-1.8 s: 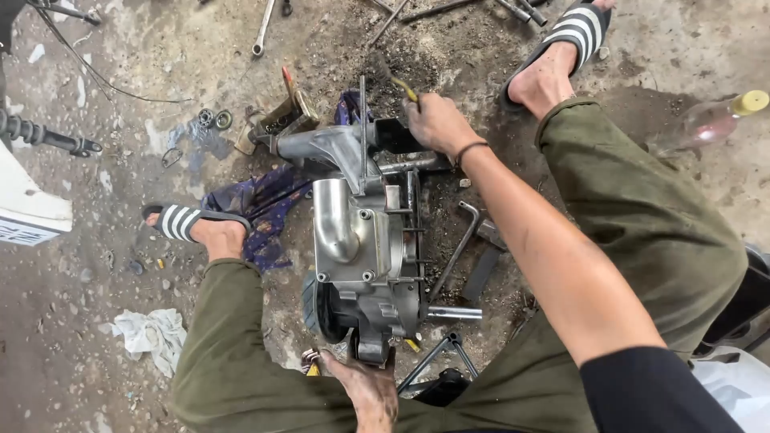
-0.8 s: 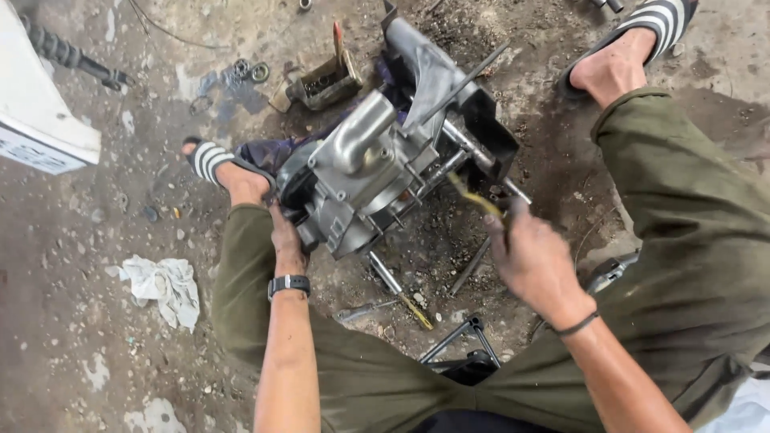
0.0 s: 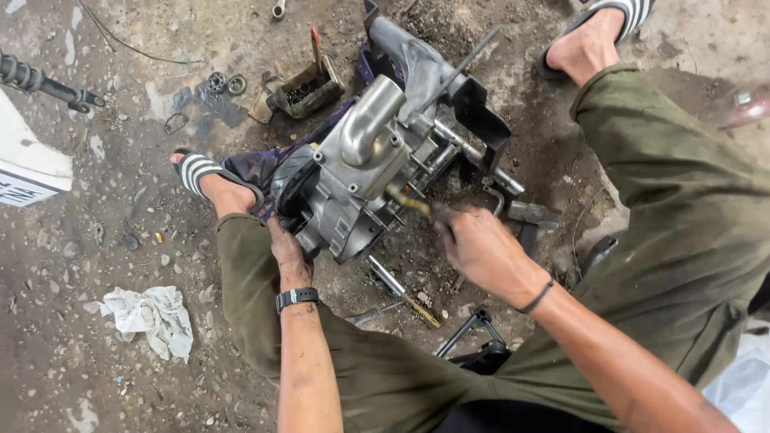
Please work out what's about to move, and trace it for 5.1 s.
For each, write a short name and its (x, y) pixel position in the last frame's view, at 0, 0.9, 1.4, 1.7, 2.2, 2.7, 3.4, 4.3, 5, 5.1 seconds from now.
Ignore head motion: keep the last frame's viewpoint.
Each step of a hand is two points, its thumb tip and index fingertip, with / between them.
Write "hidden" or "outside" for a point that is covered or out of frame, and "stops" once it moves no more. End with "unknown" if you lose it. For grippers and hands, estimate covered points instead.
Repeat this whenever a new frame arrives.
silver scooter engine assembly: (373, 156) (366, 166) (365, 152) (368, 143) (380, 136) (383, 134) (377, 148) (389, 144) (382, 147) (384, 150)
yellow-handled wire brush: (421, 207) (404, 207) (402, 199) (424, 187) (425, 180) (407, 197) (410, 194) (475, 266) stops
left hand: (282, 220)/(280, 210) (277, 229)/(277, 213) (277, 227)/(277, 208) (279, 226)/(278, 207) (282, 210)/(296, 208) (280, 210)/(296, 213) (281, 210)/(298, 214) (290, 214)/(279, 216) stops
right hand: (449, 238)/(436, 228) (438, 236)/(426, 229) (425, 230)/(422, 233) (448, 217)/(428, 201) (450, 214)/(429, 207) (418, 230)/(409, 221) (412, 229)/(408, 217) (422, 236)/(415, 203) (390, 230)/(395, 239) (386, 230)/(389, 243)

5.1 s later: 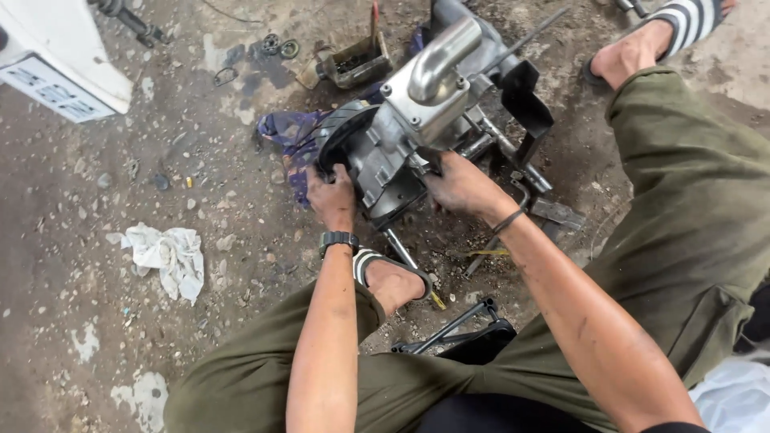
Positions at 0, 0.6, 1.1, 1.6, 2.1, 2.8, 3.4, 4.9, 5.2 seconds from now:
silver scooter engine assembly: (431, 111) (420, 103) (413, 105) (413, 106) (408, 104) (411, 105) (407, 108) (418, 120) (415, 119)
left hand: (332, 162)/(317, 160) (334, 165)/(316, 162) (334, 166)/(319, 165) (332, 168)/(319, 166) (334, 165)/(321, 168) (334, 167)/(319, 167) (333, 169)/(319, 165) (331, 174)/(323, 168) (331, 179)/(327, 175)
right hand: (423, 180)/(423, 194) (453, 167)/(441, 141) (425, 185)/(420, 188) (463, 163)/(457, 147) (441, 166)/(424, 141) (436, 188)/(429, 177) (437, 180)/(436, 154) (443, 156)/(438, 116) (440, 151)/(434, 136)

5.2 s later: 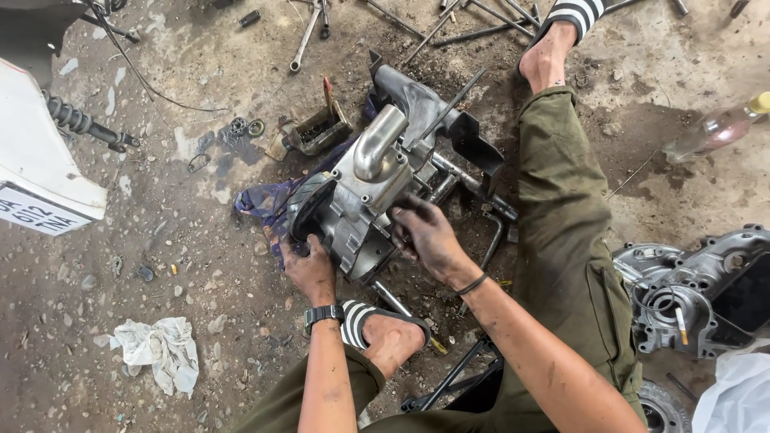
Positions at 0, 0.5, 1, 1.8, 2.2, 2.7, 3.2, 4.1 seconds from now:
silver scooter engine assembly: (379, 178) (382, 175) (379, 176) (356, 179) (348, 183) (360, 187) (372, 179) (379, 183)
left hand: (309, 247)/(304, 245) (310, 241)/(296, 237) (310, 241)/(295, 237) (311, 238)/(290, 231) (312, 241)/(295, 232) (314, 238)/(295, 231) (313, 239)/(296, 234) (445, 332)/(454, 303)
right hand: (399, 212)/(393, 198) (397, 231)/(389, 219) (419, 231)/(416, 217) (525, 272)/(542, 231) (563, 295)/(562, 277) (656, 306)/(683, 302) (648, 299)/(658, 309) (451, 351)/(441, 343)

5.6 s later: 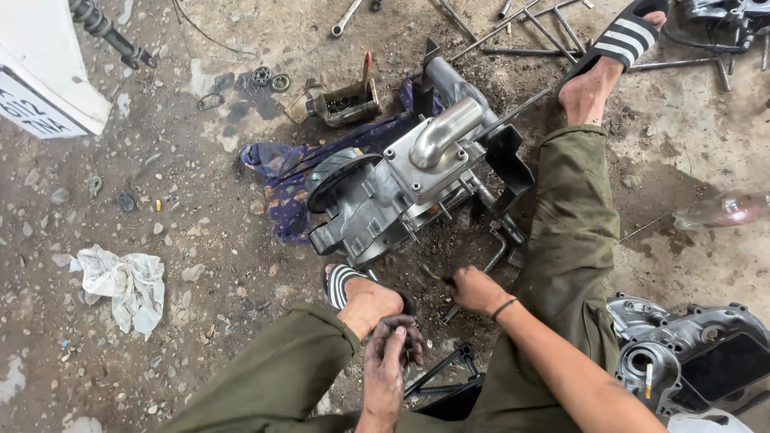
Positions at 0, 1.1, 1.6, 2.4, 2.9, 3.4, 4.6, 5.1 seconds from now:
yellow-handled wire brush: (448, 280) (420, 277) (468, 278) (475, 266) (467, 208) hidden hidden (541, 234)
left hand: (400, 331)/(413, 323) (424, 320)/(398, 303) (410, 276)/(380, 252) (435, 297)/(432, 312) (412, 368)/(385, 377) (415, 380)/(385, 371) (410, 373)/(381, 367) (473, 250)/(428, 230)
right hand: (449, 289)/(454, 297) (425, 286)/(414, 267) (469, 290)/(466, 277) (481, 278)/(478, 271) (482, 235)/(468, 216) (475, 227)/(460, 212) (481, 214)/(480, 219) (559, 253)/(556, 253)

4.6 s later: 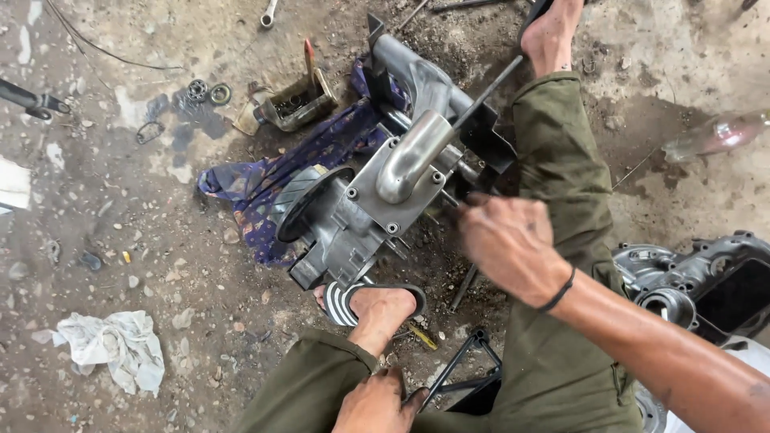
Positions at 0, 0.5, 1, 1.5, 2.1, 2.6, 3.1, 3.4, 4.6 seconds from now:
yellow-handled wire brush: hidden (536, 215) (560, 231) (573, 221) (545, 193) (501, 143) (512, 173) (521, 196) (507, 164)
left hand: (427, 394)/(397, 392) (467, 266)/(413, 249) (564, 241)/(533, 174) (502, 236)/(460, 197) (475, 350)/(444, 349) (481, 356)/(451, 351) (495, 352)/(466, 352) (499, 359)/(475, 350) (447, 326)/(431, 327)
right hand: (467, 216)/(467, 218) (558, 234)/(554, 233) (570, 244)/(559, 255) (579, 231)/(557, 234) (547, 204)/(538, 214) (497, 147)/(488, 161) (458, 193)/(442, 202) (529, 194)/(528, 224) (506, 161)/(495, 185)

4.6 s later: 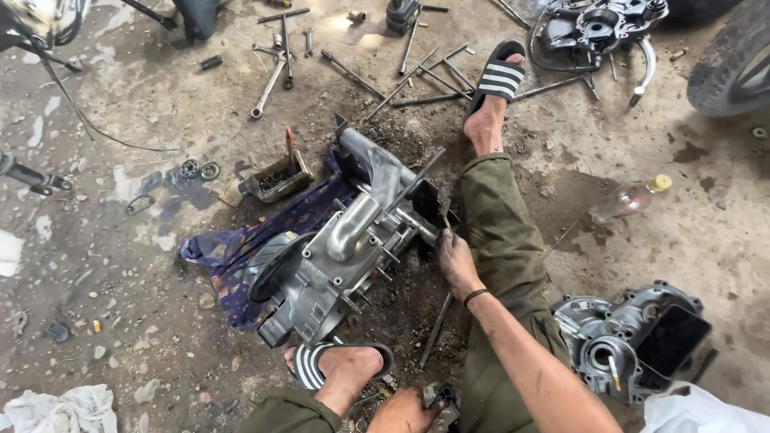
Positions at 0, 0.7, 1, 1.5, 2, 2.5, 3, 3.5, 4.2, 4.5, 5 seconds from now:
silver scooter engine assembly: (344, 253) (344, 253) (344, 253) (344, 253) (344, 253) (344, 253) (351, 253) (355, 253) (355, 253) (360, 255) (362, 262)
yellow-handled wire brush: (448, 227) (469, 227) (467, 227) (461, 231) (479, 265) (477, 241) (438, 200) (419, 266) (445, 219) (438, 210) (444, 222)
left hand: (409, 381)/(395, 384) (452, 404)/(424, 410) (451, 403)/(423, 412) (455, 401)/(427, 405) (457, 401)/(430, 405) (452, 401)/(425, 412) (453, 401)/(429, 401) (448, 401)/(433, 404) (456, 405)/(431, 403) stops
right hand: (446, 225)/(440, 245) (472, 230)/(476, 253) (469, 231)/(471, 256) (460, 239)/(454, 257) (479, 257)/(476, 265) (476, 229)/(472, 244) (434, 203)/(433, 216) (416, 260)/(417, 275) (455, 198)/(446, 213) (446, 195)/(437, 212) (450, 225)/(442, 243)

